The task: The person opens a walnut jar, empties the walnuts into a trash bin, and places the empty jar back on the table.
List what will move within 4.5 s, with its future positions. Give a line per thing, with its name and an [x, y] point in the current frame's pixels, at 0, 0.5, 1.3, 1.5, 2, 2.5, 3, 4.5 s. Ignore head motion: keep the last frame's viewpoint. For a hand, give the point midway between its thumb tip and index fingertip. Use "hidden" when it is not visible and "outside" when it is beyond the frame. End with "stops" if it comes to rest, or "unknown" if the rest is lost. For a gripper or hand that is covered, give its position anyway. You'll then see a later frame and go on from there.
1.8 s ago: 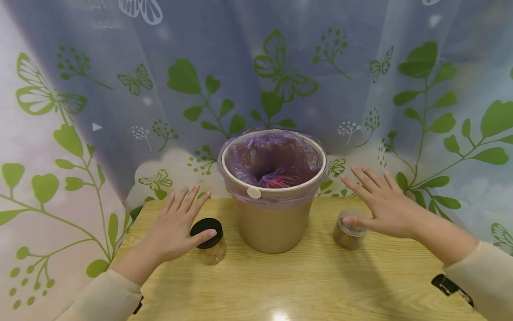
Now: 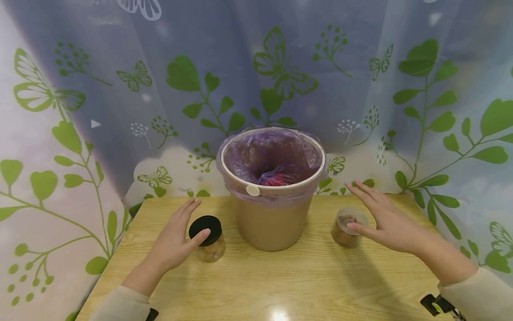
clear plastic walnut jar: [210, 246] [210, 246] [210, 246] [210, 246] [210, 246] [210, 246] [209, 247] [220, 252]
left hand: [208, 212] [206, 215] [204, 222] [204, 224] [204, 227] [206, 230] [207, 229] [216, 233]
right hand: [344, 202] [342, 206] [343, 211] [343, 213] [341, 218] [339, 222] [336, 226] [323, 231]

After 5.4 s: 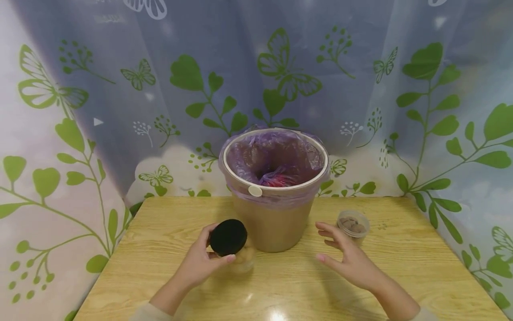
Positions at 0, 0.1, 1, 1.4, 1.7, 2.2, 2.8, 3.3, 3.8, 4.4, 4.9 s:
clear plastic walnut jar: [237, 253] [239, 253] [258, 250] [268, 248] [272, 247] [279, 244] [281, 240] [285, 239] [287, 243] [289, 246] [290, 246]
black round jar lid: [228, 237] [230, 238] [246, 238] [253, 237] [258, 236] [264, 236] [264, 232] [265, 230] [267, 235] stops
left hand: [231, 235] [232, 236] [248, 237] [254, 236] [258, 236] [265, 234] [265, 230] [267, 229] [269, 231] stops
right hand: [313, 234] [311, 234] [300, 236] [293, 237] [291, 237] [288, 238] [286, 237] [288, 235] [289, 240] stops

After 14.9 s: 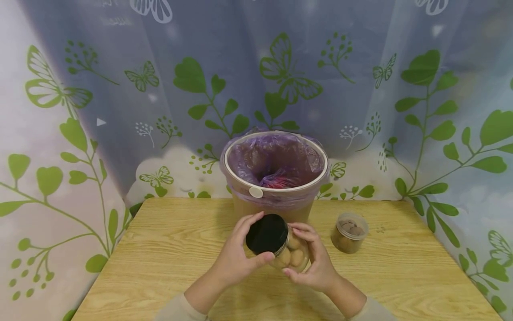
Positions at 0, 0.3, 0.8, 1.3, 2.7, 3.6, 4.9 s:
clear plastic walnut jar: [287, 248] [287, 248] [286, 249] [288, 247] [293, 242] [296, 242] [300, 240]
black round jar lid: [267, 235] [266, 236] [265, 238] [259, 235] [230, 242] [221, 240] [211, 249]
left hand: [270, 228] [270, 228] [272, 232] [264, 228] [236, 233] [227, 232] [217, 241]
right hand: [286, 245] [286, 245] [286, 247] [289, 245] [299, 242] [301, 240] [306, 240]

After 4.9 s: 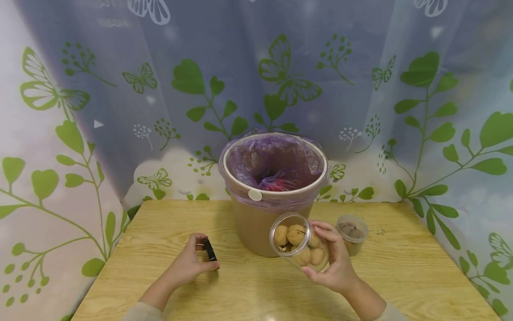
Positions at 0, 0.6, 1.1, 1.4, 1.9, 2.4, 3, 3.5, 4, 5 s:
clear plastic walnut jar: [300, 243] [301, 243] [303, 243] [305, 241] [307, 240] [308, 239] [309, 239] [311, 239] [312, 238] [318, 236]
black round jar lid: [210, 252] [208, 256] [204, 256] [204, 260] [202, 264] [202, 265] [202, 265] [201, 266] stops
left hand: [216, 244] [214, 247] [209, 248] [207, 253] [205, 260] [205, 261] [206, 260] [206, 258] [210, 242] [221, 210]
right hand: [306, 243] [307, 242] [308, 242] [310, 242] [312, 240] [313, 238] [315, 238] [317, 238] [318, 237] [325, 236]

